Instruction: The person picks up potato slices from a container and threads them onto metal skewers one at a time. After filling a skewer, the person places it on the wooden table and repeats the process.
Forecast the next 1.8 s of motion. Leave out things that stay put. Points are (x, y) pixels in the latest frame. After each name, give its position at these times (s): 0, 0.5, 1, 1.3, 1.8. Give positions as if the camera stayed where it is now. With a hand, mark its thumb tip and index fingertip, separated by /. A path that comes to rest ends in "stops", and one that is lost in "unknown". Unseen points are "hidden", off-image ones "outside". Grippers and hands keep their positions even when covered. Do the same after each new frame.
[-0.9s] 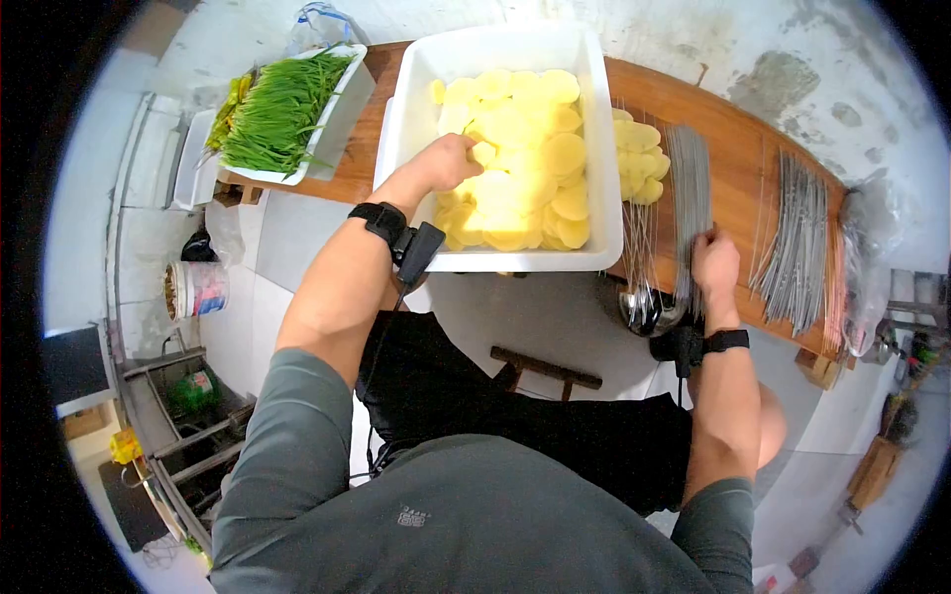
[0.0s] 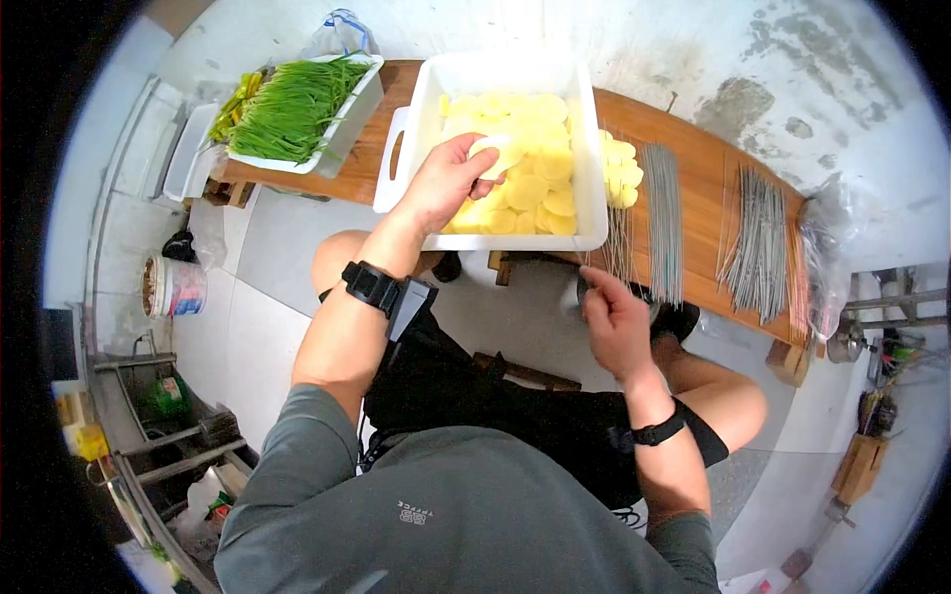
yellow potato slice: (495, 154) (489, 177) (429, 190) (426, 167) (451, 191)
thin metal skewer: (556, 257) (551, 247) (498, 270) (538, 261) (582, 265)
left hand: (498, 150)/(507, 152) (492, 168)/(504, 166) (422, 186)/(439, 182) (426, 160)/(435, 151) (453, 175)/(444, 179)
right hand: (594, 289)/(589, 270) (564, 320)/(565, 305) (524, 337)/(524, 319) (557, 335)/(558, 316) (588, 320)/(588, 310)

